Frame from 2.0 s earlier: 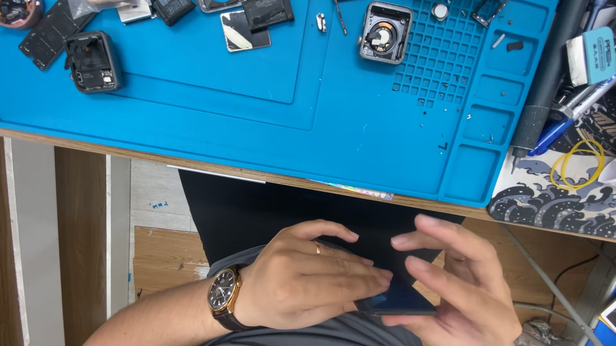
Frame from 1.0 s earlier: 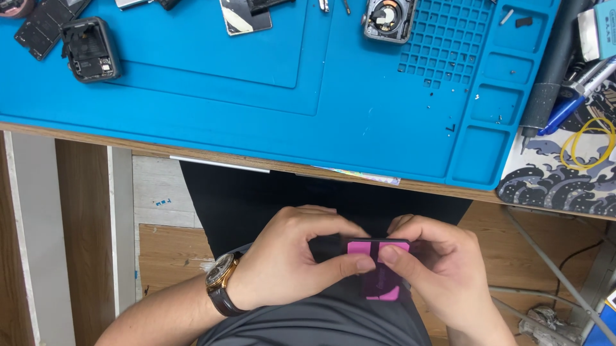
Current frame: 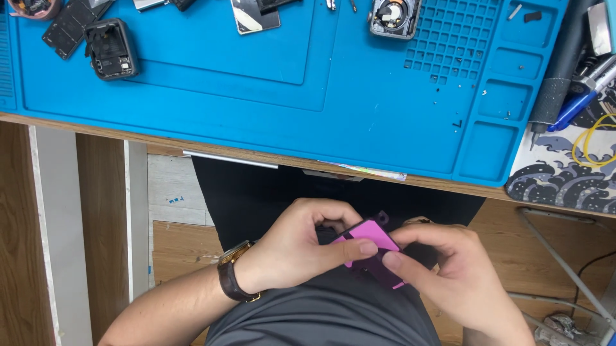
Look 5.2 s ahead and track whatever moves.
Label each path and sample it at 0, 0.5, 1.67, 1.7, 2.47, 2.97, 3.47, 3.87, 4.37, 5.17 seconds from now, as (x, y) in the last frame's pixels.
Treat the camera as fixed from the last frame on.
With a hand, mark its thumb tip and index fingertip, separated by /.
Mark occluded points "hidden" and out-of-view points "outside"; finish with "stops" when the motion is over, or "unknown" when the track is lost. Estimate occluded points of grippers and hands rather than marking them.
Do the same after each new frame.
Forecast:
L-shaped phone battery with blue and pink film: (373, 252) (359, 269) (377, 248) (377, 245) (241, 123) (246, 107) (247, 103) stops
left hand: (375, 247)/(374, 235) (331, 230)/(353, 210) (359, 255)/(333, 262) (358, 253)/(335, 260) (224, 150)/(198, 84) (281, 173)/(266, 101) unknown
right hand: (389, 255)/(383, 251) (405, 273)/(422, 294) (412, 228)/(411, 221) (409, 229)/(410, 220) (393, 226)/(393, 167) (407, 252)/(395, 229) outside outside/(601, 191) unknown

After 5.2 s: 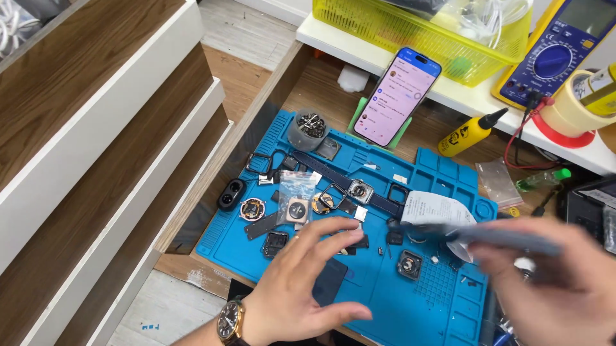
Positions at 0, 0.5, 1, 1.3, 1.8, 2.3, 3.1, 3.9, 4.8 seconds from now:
L-shaped phone battery with blue and pink film: (329, 282) (329, 282) (329, 282) (329, 282) (329, 282) (329, 282) (329, 282) (330, 279) (335, 297)
blue iPhone: (476, 235) (245, 233) (231, 270) (227, 275) (256, 279) (258, 279) (234, 259) outside outside
left hand: (362, 304)/(360, 237) (272, 241)/(265, 230) (263, 272)/(287, 265) (260, 264)/(282, 255) (260, 268)/(291, 259) (265, 282)/(291, 260) (263, 261)/(257, 257) (344, 345)/(346, 308) (325, 323)/(329, 302)
right hand: (478, 240)/(495, 216) (412, 136)/(413, 115) (413, 131)/(414, 106) (420, 125)/(420, 95) (394, 128)/(395, 89) (408, 129)/(417, 102) (413, 131)/(419, 92) outside outside

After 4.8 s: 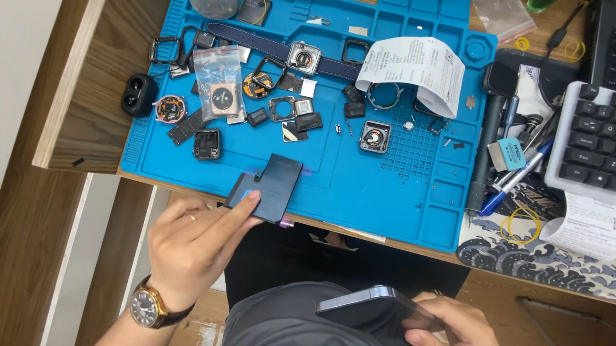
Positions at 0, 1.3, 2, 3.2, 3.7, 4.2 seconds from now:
L-shaped phone battery with blue and pink film: (269, 190) (455, 228) (525, 255) stops
blue iPhone: (380, 315) (297, 252) (292, 257) (322, 233) (257, 239) (108, 168)
left hand: (260, 219)/(254, 195) (293, 246)/(305, 214) (273, 247)/(287, 258) (311, 256)/(318, 210) (232, 263)/(266, 262) (95, 164)/(111, 159)
right hand: (404, 335)/(406, 323) (493, 244)/(473, 244) (472, 304)/(446, 282) (550, 197)/(548, 182) unknown

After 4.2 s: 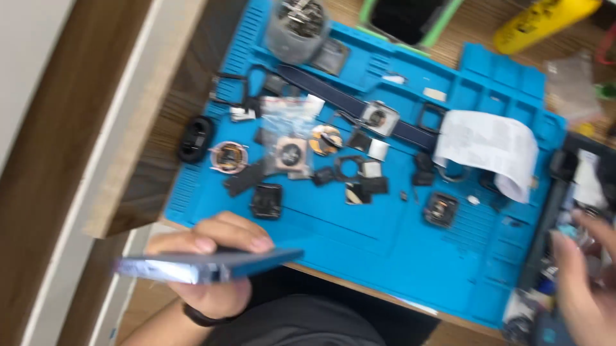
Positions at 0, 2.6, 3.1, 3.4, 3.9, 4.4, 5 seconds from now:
blue iPhone: (208, 265) hidden hidden (263, 222) (301, 318) (368, 323) (376, 326)

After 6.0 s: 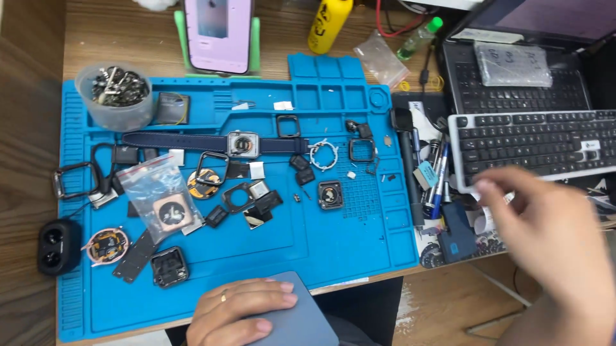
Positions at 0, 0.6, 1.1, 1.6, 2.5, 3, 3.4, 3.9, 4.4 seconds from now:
blue iPhone: (284, 314) (264, 313) (255, 294) (247, 276) (270, 315) (282, 309) (285, 317) (282, 321) (286, 327)
gray precision screwdriver: hidden hidden hidden hidden (363, 283) (431, 278) (422, 281) (405, 297) (403, 275)
left hand: outside/(268, 317) outside/(285, 334) unknown
right hand: (483, 189)/(476, 186) (439, 187)/(444, 189) unknown

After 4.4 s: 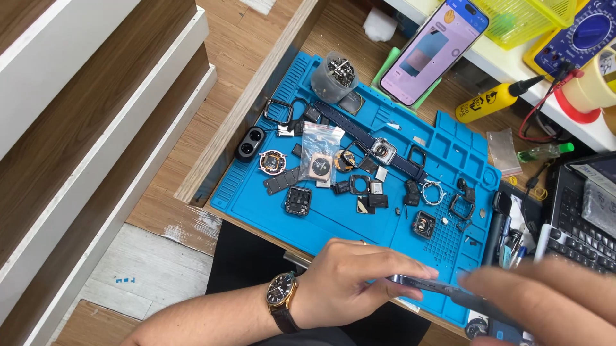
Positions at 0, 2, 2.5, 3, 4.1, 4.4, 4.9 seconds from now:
gray precision screwdriver: (501, 313) hidden hidden (497, 334) (493, 331) stops
left hand: (415, 290)/(429, 272) (418, 306)/(425, 280) (420, 309)/(427, 285) (422, 310)/(428, 283) (420, 307)/(428, 279) (421, 308)/(427, 281) (420, 305)/(427, 275)

